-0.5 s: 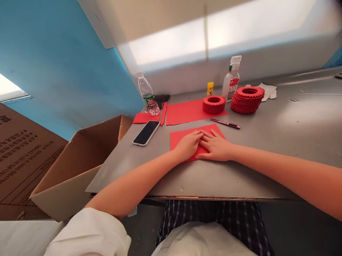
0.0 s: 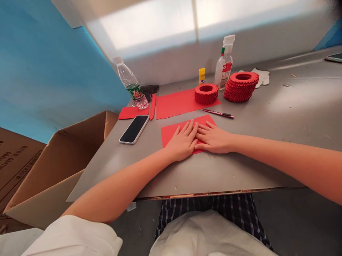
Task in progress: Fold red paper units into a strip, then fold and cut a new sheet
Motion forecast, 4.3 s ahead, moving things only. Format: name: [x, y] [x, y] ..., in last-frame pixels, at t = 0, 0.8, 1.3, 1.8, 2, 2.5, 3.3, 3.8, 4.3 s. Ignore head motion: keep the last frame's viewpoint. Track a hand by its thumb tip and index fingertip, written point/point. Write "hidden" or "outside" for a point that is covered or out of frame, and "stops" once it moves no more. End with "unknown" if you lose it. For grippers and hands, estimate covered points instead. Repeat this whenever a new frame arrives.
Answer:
left hand: [199, 140]/[198, 124] [201, 151]/[207, 136] unknown
right hand: [195, 148]/[187, 133] [208, 148]/[198, 131] [230, 130]/[221, 115] [180, 134]/[177, 125] [179, 137]/[177, 128] [177, 145]/[173, 130] [180, 141]/[175, 131] [198, 142]/[190, 131] [201, 140]/[193, 132]

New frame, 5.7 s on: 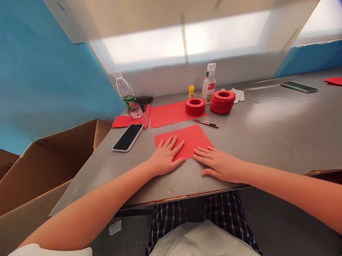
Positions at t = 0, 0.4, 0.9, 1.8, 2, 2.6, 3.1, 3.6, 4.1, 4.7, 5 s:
red paper sheet: [183, 142] [183, 144] [184, 143] [183, 140] [184, 138] [191, 149] [189, 150] [185, 152] stops
left hand: [185, 160]/[184, 142] [197, 176]/[200, 154] [167, 193]/[173, 165] [163, 163]/[173, 156] [169, 160]/[182, 151] [180, 154]/[181, 144] [181, 152]/[181, 145] [178, 149]/[176, 147] [178, 150]/[177, 146] [182, 151]/[179, 138] [186, 154]/[181, 137]
right hand: [203, 175]/[192, 157] [205, 164]/[200, 156] [214, 157]/[211, 155] [203, 138]/[201, 141] [204, 137]/[204, 140] [194, 130]/[191, 123] [190, 127]/[186, 126] [185, 145]/[179, 140] [184, 146]/[177, 140] [184, 146]/[177, 139] [187, 151]/[180, 136]

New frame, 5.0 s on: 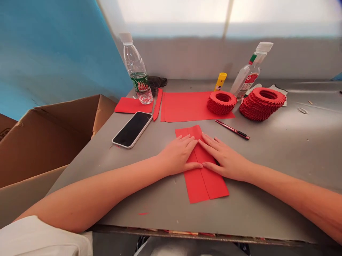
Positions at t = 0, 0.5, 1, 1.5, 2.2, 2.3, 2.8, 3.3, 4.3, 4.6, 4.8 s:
red paper sheet: [199, 162] [199, 160] [198, 153] stops
left hand: [202, 166]/[197, 142] [203, 167]/[198, 140] [200, 162]/[201, 137] [207, 157]/[201, 135] [208, 158]/[202, 136] [208, 158]/[202, 136] [208, 162]/[202, 136] unknown

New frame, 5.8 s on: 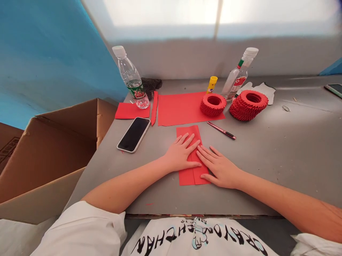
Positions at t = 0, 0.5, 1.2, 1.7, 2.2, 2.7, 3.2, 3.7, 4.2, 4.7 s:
right hand: [202, 176]/[196, 152] [206, 178]/[199, 157] [203, 178]/[198, 155] [207, 181]/[201, 163] [211, 172]/[208, 173] [205, 149]/[202, 148] [200, 132]/[198, 129] [205, 151]/[204, 150] [219, 191]/[220, 195] [208, 161]/[200, 157]

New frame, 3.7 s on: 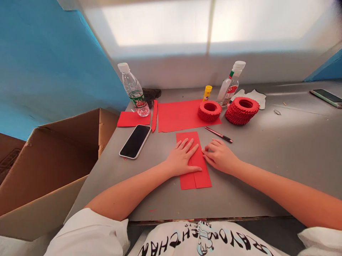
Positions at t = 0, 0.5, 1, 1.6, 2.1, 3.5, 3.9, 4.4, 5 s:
left hand: [202, 170]/[198, 145] [196, 157]/[198, 144] [192, 166]/[192, 151] [177, 153]/[177, 143] [175, 156]/[174, 152] [179, 167]/[189, 157] [181, 167]/[189, 157] [191, 184]/[190, 155] [191, 183]/[191, 155]
right hand: [205, 155]/[204, 154] [221, 194]/[221, 197] [208, 165]/[200, 161] [213, 163]/[204, 150] [205, 154]/[207, 151] [202, 166]/[196, 158] stops

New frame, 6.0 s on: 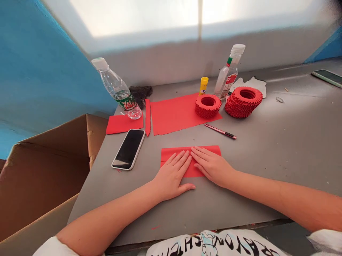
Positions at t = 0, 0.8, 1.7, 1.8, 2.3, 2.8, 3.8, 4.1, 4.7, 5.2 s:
right hand: [198, 164]/[191, 154] [220, 156]/[211, 149] [200, 157]/[192, 154] [199, 158]/[192, 154] [201, 158]/[193, 154] [201, 159]/[191, 155] [218, 145]/[209, 139] [194, 154]/[184, 144] [195, 156]/[190, 147] [207, 158]/[202, 146]

